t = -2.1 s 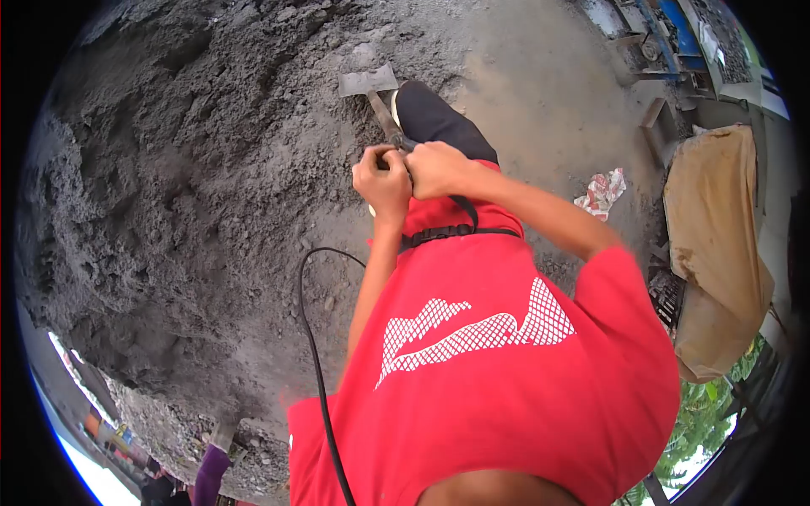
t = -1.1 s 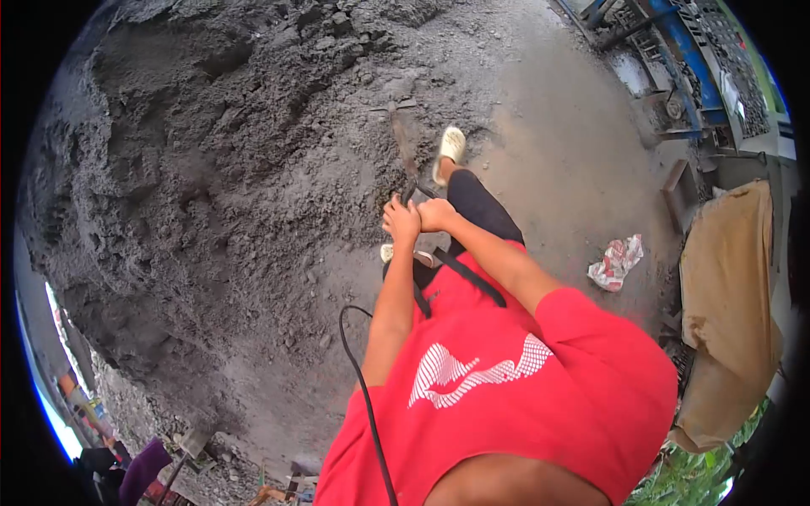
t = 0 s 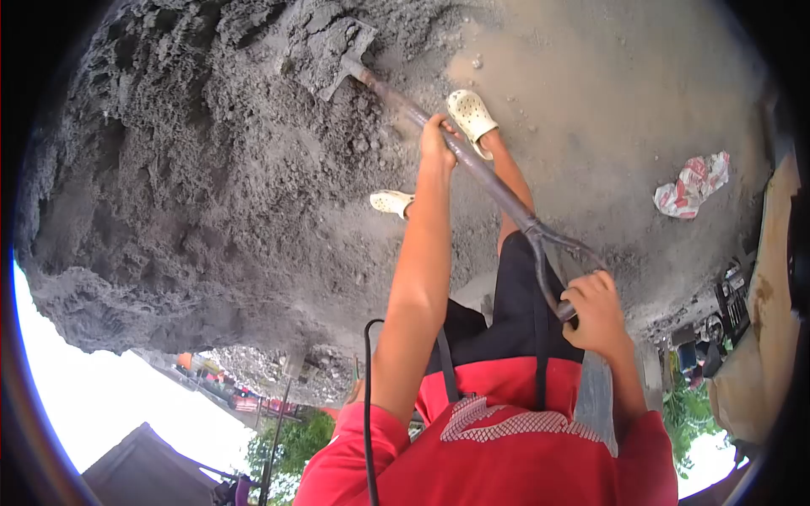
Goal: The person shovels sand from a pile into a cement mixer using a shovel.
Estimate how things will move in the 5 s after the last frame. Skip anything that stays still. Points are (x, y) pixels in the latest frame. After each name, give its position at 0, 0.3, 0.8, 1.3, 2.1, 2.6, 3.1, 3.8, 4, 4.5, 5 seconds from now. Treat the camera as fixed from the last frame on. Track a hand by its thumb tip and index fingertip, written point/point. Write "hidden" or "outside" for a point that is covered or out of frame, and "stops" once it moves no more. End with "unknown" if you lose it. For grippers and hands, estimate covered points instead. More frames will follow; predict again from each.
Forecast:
metal shovel with D-handle: (466, 157) (479, 143) (416, 152) (294, 415) (401, 491) (335, 363) outside (243, 405) (235, 405) (232, 356) (198, 323)
left hand: (442, 113)/(441, 122) (469, 118)/(470, 124) (431, 156)/(433, 160) (287, 423)/(290, 423) (421, 488)/(416, 487) (344, 314)/(346, 311) (217, 319)/(232, 332) (262, 407)/(253, 402) (266, 420)/(260, 420) (260, 368)/(255, 365) (221, 341)/(214, 338)
right hand: (574, 318)/(572, 299) (607, 264)/(609, 268) (615, 258)/(616, 266) (301, 347)/(304, 347) (371, 487)/(365, 485) (285, 438)/(239, 398) unknown

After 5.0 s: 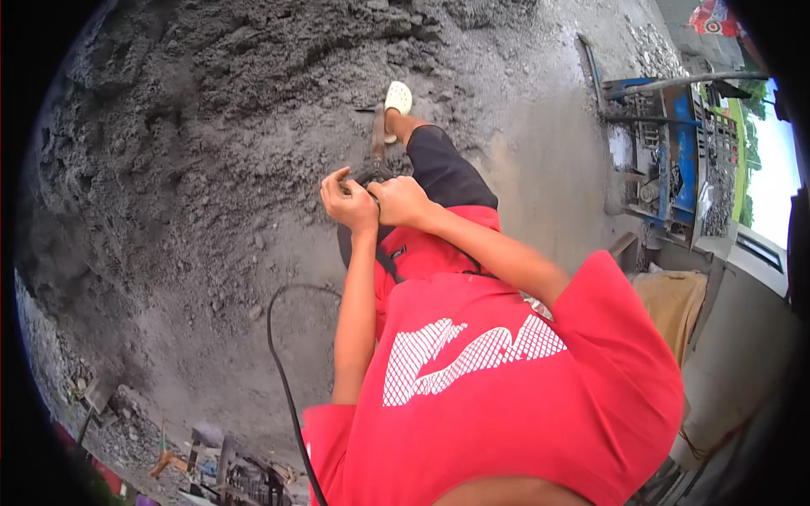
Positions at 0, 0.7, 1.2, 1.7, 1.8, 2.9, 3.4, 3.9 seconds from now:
metal shovel with D-handle: (377, 143) (400, 190) (456, 184) (491, 201) (498, 207) (307, 321) outside (378, 503)
left hand: (349, 183)/(351, 172) (410, 268)/(402, 260) (450, 202)/(442, 207) (471, 183)/(469, 187) (483, 198)/(482, 201) (317, 312)/(323, 312) outside (367, 501)/(372, 497)
right hand: (377, 207)/(379, 195) (416, 289)/(418, 280) (495, 261)/(493, 257) (551, 279)/(549, 274) (562, 280)/(564, 270) (464, 212)/(467, 210) outside (372, 443)/(372, 434)

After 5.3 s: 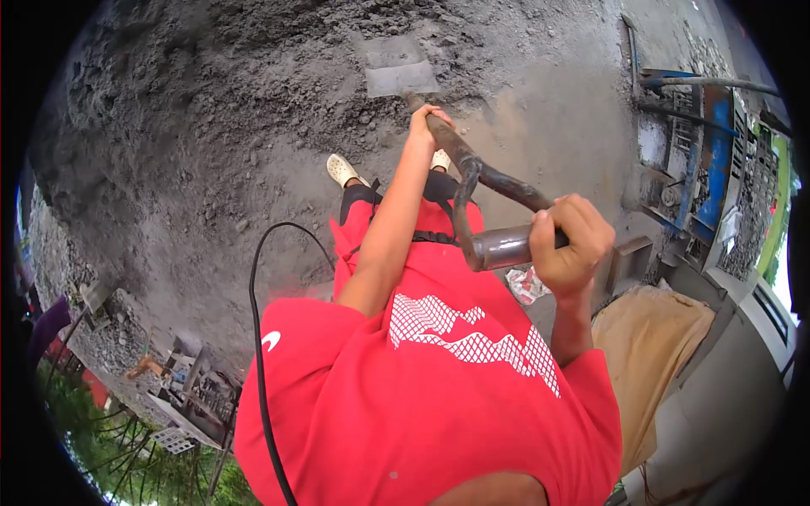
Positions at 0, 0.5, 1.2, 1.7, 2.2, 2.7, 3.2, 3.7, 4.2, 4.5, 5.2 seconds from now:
metal shovel with D-handle: (445, 137) (350, 110) (317, 208) (314, 196) (279, 204) (277, 216) (235, 233) (240, 196) (275, 214) (275, 189) (231, 44)
left hand: (436, 106)/(431, 112) (318, 120)/(333, 116) (255, 241)/(263, 232) (292, 246)/(296, 242) (261, 240)/(261, 235) (250, 252)/(250, 250) (218, 262)/(215, 260) (216, 238)/(213, 237) (253, 261)/(257, 253) (284, 193)/(295, 190) (248, 41)/(279, 56)
right hand: (541, 213)/(555, 227) (340, 124)/(360, 131) (316, 261)/(306, 243) (330, 269)/(325, 256) (298, 260)/(289, 243) (282, 271)/(276, 256) (260, 276)/(254, 262) (246, 254)/(247, 242) (289, 278)/(284, 269) (269, 258)/(256, 245) (200, 158)/(186, 138)

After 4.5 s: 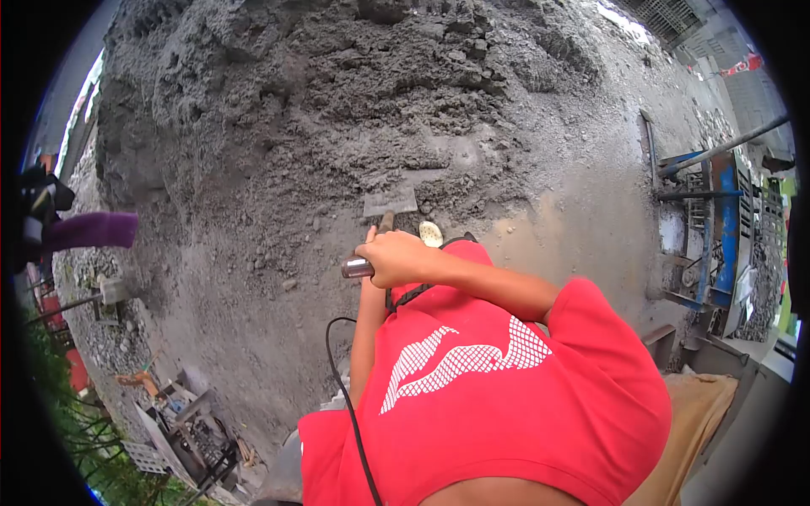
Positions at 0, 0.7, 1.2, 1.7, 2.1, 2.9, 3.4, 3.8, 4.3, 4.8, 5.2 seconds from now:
metal shovel with D-handle: (385, 228) (406, 96) (355, 73) (354, 54) (350, 68) (363, 55) (368, 88) (408, 124) (457, 155) (489, 204) (502, 217)
left hand: (381, 239)/(389, 241) (400, 101)/(419, 121) (322, 98)/(323, 94) (328, 78)/(331, 69) (323, 92)/(326, 83) (345, 70)/(348, 63) (346, 126)/(348, 119) (395, 179)/(393, 174) (457, 164)/(462, 172) (482, 196)/(480, 197) (497, 205)/(496, 208)
right hand: (383, 273)/(371, 262) (398, 155)/(389, 138) (331, 118)/(337, 113) (332, 98)/(338, 94) (332, 109)/(339, 107) (352, 94)/(355, 87) (343, 146)/(349, 142) (400, 196)/(402, 194) (481, 234)/(480, 233) (528, 285)/(524, 280) (557, 279)/(559, 286)

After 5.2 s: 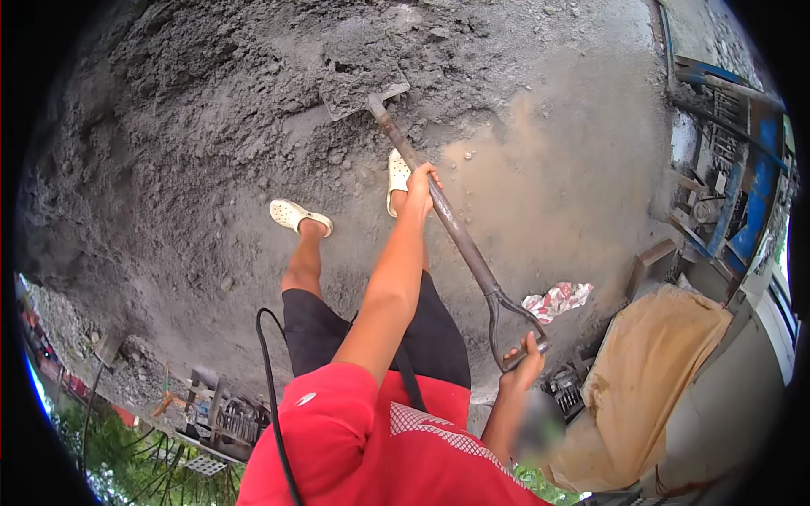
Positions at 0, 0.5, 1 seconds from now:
metal shovel with D-handle: (440, 205) (419, 210) (192, 381)
left hand: (432, 166)/(430, 172) (416, 192)/(418, 197) (184, 394)/(189, 393)
right hand: (532, 334)/(535, 336) (545, 327)/(544, 330) (292, 253)/(304, 256)

